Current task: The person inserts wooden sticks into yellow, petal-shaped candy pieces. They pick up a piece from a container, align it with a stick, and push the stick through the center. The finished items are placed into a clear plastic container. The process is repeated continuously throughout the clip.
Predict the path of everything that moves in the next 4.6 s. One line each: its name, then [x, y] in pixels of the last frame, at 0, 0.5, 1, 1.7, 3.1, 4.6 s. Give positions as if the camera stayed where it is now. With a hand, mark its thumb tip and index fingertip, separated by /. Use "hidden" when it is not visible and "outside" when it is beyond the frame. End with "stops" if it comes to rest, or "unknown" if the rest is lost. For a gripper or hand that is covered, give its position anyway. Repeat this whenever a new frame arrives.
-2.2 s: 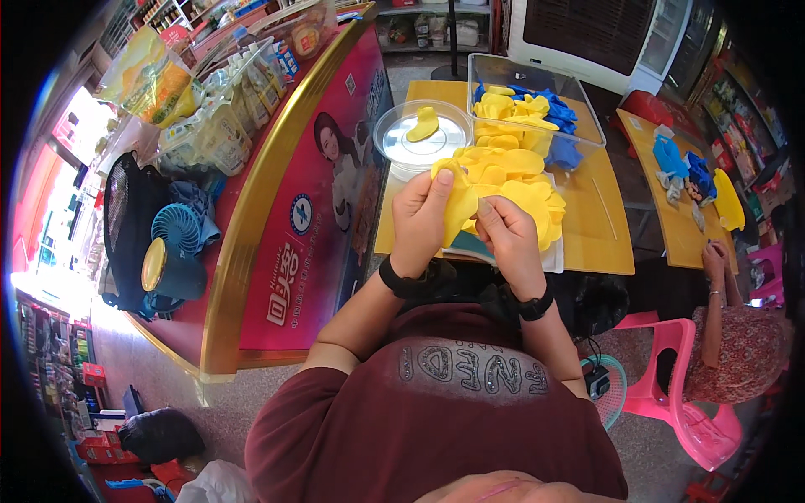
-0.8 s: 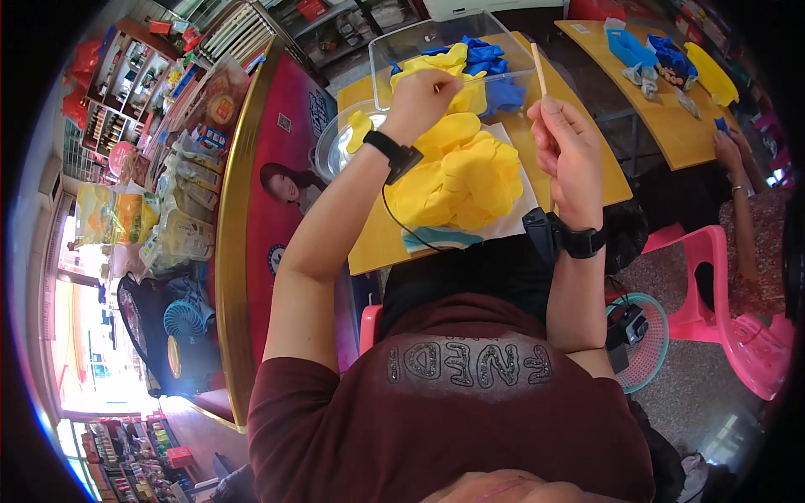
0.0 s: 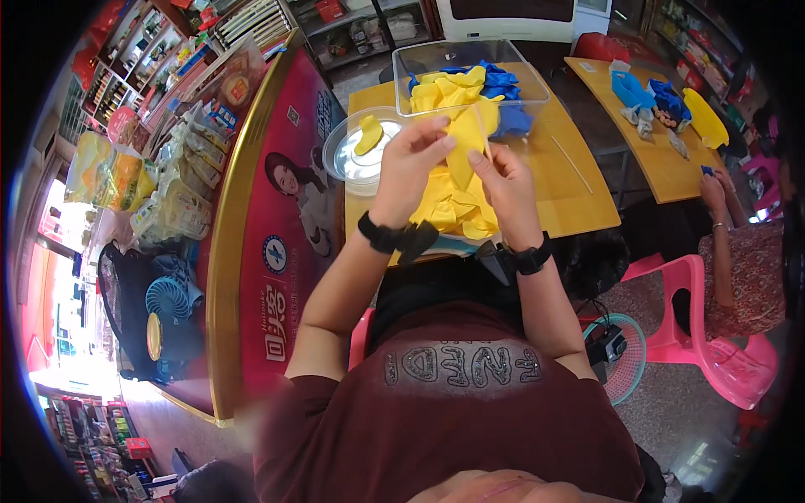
wooden stick: [484, 136] [467, 157] [455, 158] [453, 163] [446, 177] [466, 176]
yellow petal-shaped fabric piece: [467, 141] [433, 181] [438, 180] [434, 194] [432, 195] [424, 187]
left hand: [449, 141]/[448, 124] [424, 181]/[415, 161] [436, 186]/[427, 164] [429, 196]/[412, 157] [420, 184]/[428, 169] [417, 188]/[414, 176]
right hand: [473, 155]/[472, 152] [444, 180]/[457, 175] [445, 180]/[445, 181] [441, 184]/[440, 192] [436, 199]/[432, 185] [436, 193]/[435, 186]

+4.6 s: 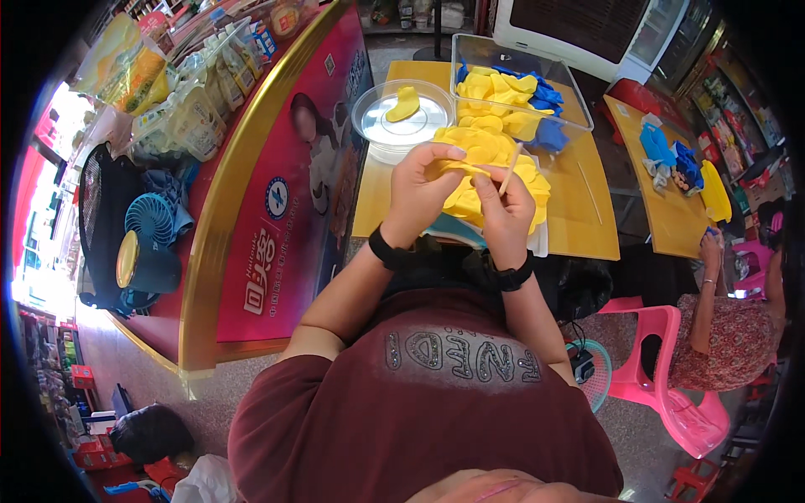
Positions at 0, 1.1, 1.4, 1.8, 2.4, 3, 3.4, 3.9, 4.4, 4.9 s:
wooden stick: [509, 172] [515, 174] [520, 176] [521, 174] [520, 162] [460, 165] [464, 166] [452, 173] [475, 171] hidden
yellow petal-shaped fabric piece: [464, 170] [472, 176] [478, 179] [470, 186] [468, 176] [432, 142] [432, 138] [424, 135] [455, 170] [460, 178]
left hand: [456, 169]/[457, 156] [463, 181]/[464, 157] [464, 184]/[469, 169] [454, 172]/[473, 169] [468, 179]/[463, 174] [422, 128]/[436, 142] [417, 128]/[433, 139] [409, 126]/[428, 137] [457, 153]/[460, 161] [464, 163]/[465, 171]
right hand: [477, 179]/[476, 172] [492, 170]/[487, 172] [495, 169]/[490, 170] [494, 168]/[490, 176] [489, 167]/[498, 188] [471, 181]/[466, 194] [472, 180]/[468, 195] [465, 187]/[461, 200] [474, 174]/[466, 190] [479, 175]/[472, 190]

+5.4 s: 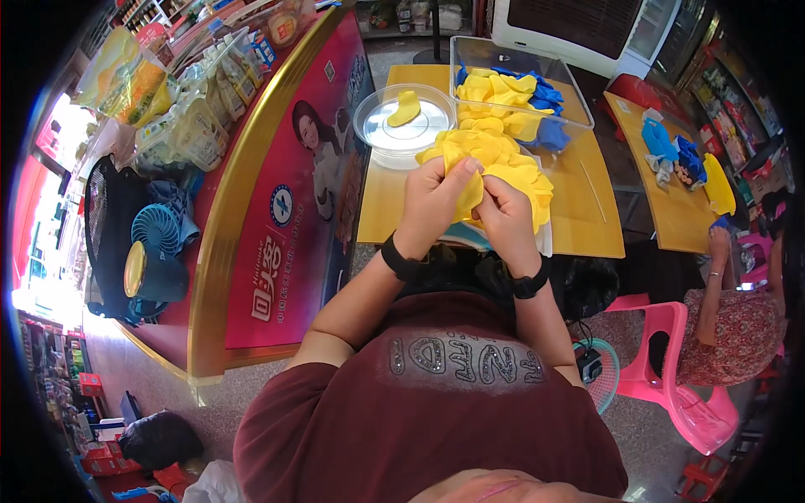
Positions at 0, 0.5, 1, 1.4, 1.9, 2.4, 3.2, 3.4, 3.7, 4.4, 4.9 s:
yellow petal-shaped fabric piece: [464, 184] [457, 181] [455, 179] [454, 181] [450, 180] [447, 179] [455, 188] [452, 182] [457, 180] stops
left hand: [469, 160]/[477, 168] [460, 158]/[470, 159] [451, 154]/[462, 156] [454, 155]/[459, 163] [462, 159]/[468, 161] [451, 153]/[462, 154] [456, 169]/[464, 143] [456, 160]/[449, 128] [459, 176]/[464, 162] [464, 161]/[466, 167] [467, 164]/[466, 172]

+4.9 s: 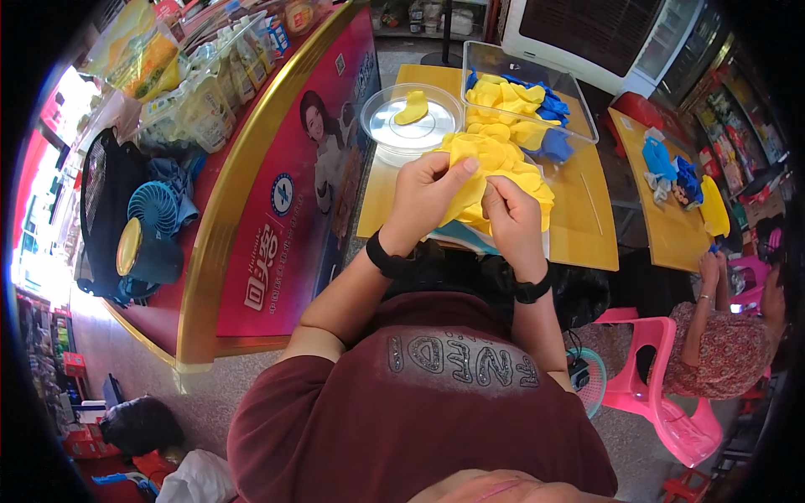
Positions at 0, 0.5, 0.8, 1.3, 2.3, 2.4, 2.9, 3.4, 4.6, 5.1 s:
wooden stick: hidden hidden hidden hidden hidden hidden hidden hidden [563, 155] [532, 161]
yellow petal-shaped fabric piece: hidden hidden hidden hidden hidden hidden hidden hidden [517, 175] [495, 176]
left hand: [472, 167]/[470, 174] [463, 163]/[474, 166] [461, 154]/[467, 157] [466, 167]/[469, 172] [453, 151]/[461, 154] [453, 149]/[460, 150] [459, 154]/[464, 158] [457, 136]/[459, 152] [504, 168]/[507, 160] [484, 139]/[489, 123]
right hand: [485, 190]/[481, 189] [481, 186]/[471, 196] [479, 185]/[470, 199] [478, 189]/[469, 191] [477, 188]/[466, 202] [476, 188]/[466, 201] [475, 191]/[467, 193] [480, 183]/[467, 195] [551, 166]/[547, 169] [514, 177]/[512, 181]

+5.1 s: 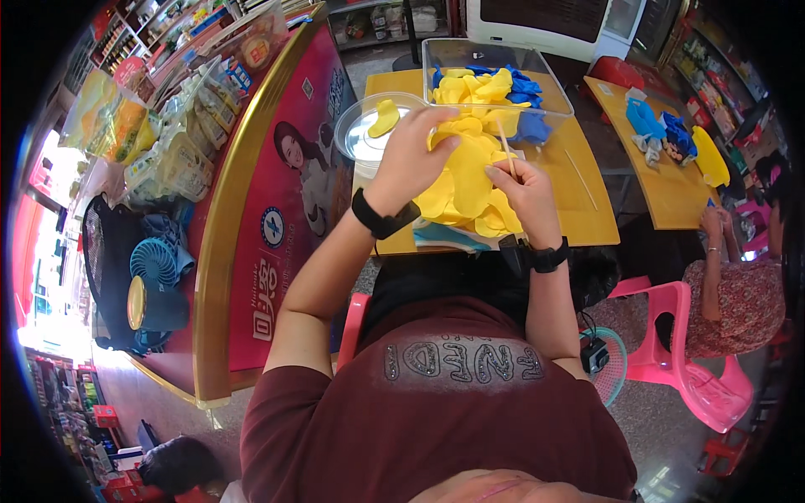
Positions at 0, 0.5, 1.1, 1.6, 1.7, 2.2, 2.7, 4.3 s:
wooden stick: [507, 151] [486, 164] [475, 165] [494, 168] [493, 168] [498, 174] [499, 176] [539, 161]
yellow petal-shaped fabric piece: [470, 174] [459, 180] [449, 168] [456, 166] [455, 164] [451, 162] [406, 144] [401, 142]
left hand: [453, 138]/[454, 121] [454, 178]/[444, 161] [447, 166]/[431, 160] [449, 172]/[432, 169] [449, 169]/[434, 163] [435, 169]/[429, 154] [390, 136]/[391, 134] [466, 176]/[460, 155]
right hand: [490, 171]/[490, 175] [460, 187]/[469, 191] [453, 187]/[457, 187] [465, 178]/[467, 172] [464, 177]/[465, 174] [474, 173]/[471, 165] [480, 166]/[473, 163] [519, 152]/[514, 152]

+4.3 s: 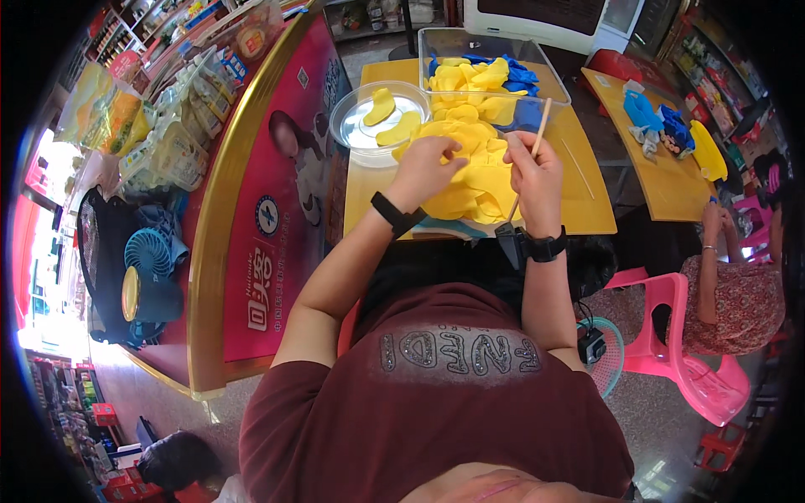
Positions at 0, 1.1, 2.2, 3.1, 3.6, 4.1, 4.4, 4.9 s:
wooden stick: [535, 148] [514, 139] [477, 148] [487, 154] [477, 153] [480, 155] [471, 161] [492, 160]
yellow petal-shaped fabric piece: [470, 158] [468, 157] [453, 151] [452, 156] [453, 166] stops
left hand: [461, 164]/[455, 143] [446, 152]/[440, 136] [439, 157]/[435, 140] [447, 162]/[433, 139] [448, 163]/[438, 140] [437, 156]/[441, 145] [440, 151]/[443, 142] [451, 174]/[448, 157]
right hand: [515, 139]/[509, 139] [490, 158]/[490, 163] [447, 167]/[456, 167] [461, 161]/[466, 155] [462, 163]/[465, 161] [458, 167]/[459, 160] [453, 174]/[454, 162] [471, 161]/[465, 164]

